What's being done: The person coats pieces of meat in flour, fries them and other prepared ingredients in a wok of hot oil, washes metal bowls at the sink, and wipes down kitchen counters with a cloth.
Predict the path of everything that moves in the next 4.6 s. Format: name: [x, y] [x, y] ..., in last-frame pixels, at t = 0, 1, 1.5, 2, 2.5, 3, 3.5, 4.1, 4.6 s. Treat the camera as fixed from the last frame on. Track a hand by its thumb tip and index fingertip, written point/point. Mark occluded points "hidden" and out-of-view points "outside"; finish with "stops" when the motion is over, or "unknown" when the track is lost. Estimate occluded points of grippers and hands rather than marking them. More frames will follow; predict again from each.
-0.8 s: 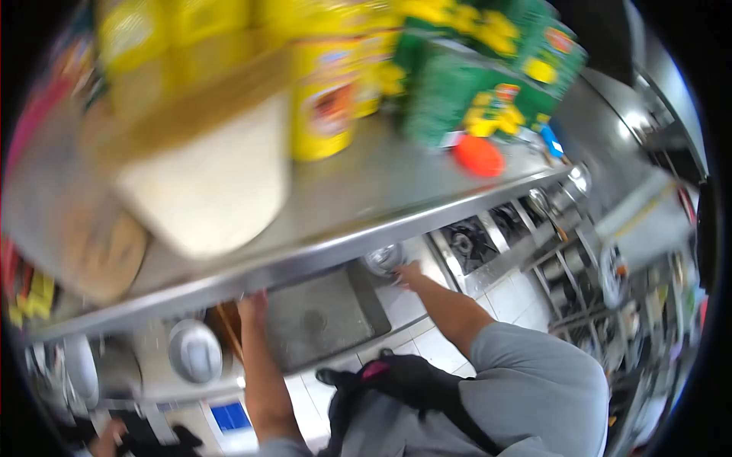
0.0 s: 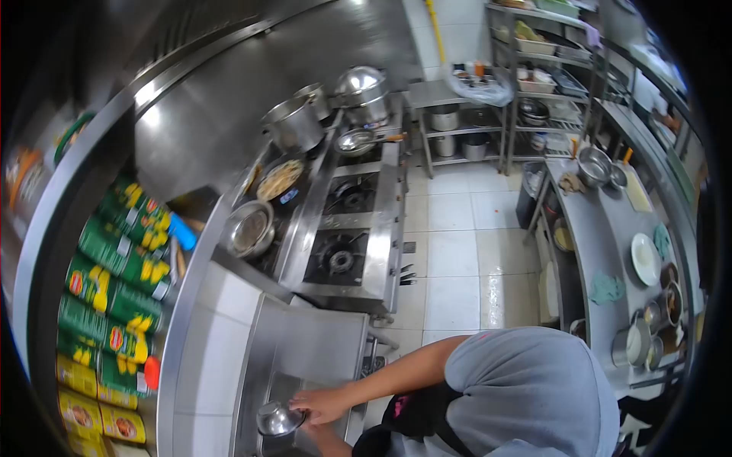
small steel bowl: [278, 419] [491, 242] [599, 218] [627, 213] stops
brown cloth: [571, 183] [571, 183] [571, 183] [571, 183] [581, 203] [531, 207] [494, 241] [398, 241] [372, 198]
green cloth: [605, 288] [605, 288] [605, 288] [605, 288] [597, 253] [577, 197] [555, 154] [598, 237] hidden
left hand: [288, 409]/[285, 402] [470, 236]/[464, 226] [501, 205]/[502, 204] [564, 176]/[569, 173] [580, 206]/[582, 199] [533, 209]/[534, 201] [496, 242]/[494, 234] [388, 235]/[380, 235] [386, 194]/[378, 192]
right hand: [316, 414]/[293, 403] [501, 246]/[498, 241] [599, 225]/[597, 228] [626, 217]/[624, 224] [592, 252]/[601, 246] [595, 204]/[600, 194] [548, 168]/[549, 159] [592, 242]/[598, 235] [578, 244]/[579, 238]

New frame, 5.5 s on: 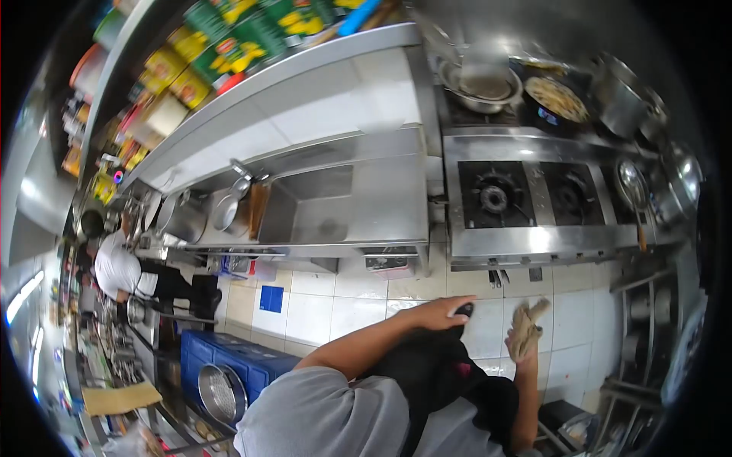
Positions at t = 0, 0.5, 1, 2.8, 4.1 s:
brown cloth: [525, 328] [432, 439] [358, 398] hidden [232, 220]
left hand: [463, 313]/[471, 290] [268, 222]/[271, 216] [338, 201]/[348, 198] unknown
right hand: [533, 322]/[519, 314] [461, 428]/[461, 422] [366, 395]/[371, 394] unknown

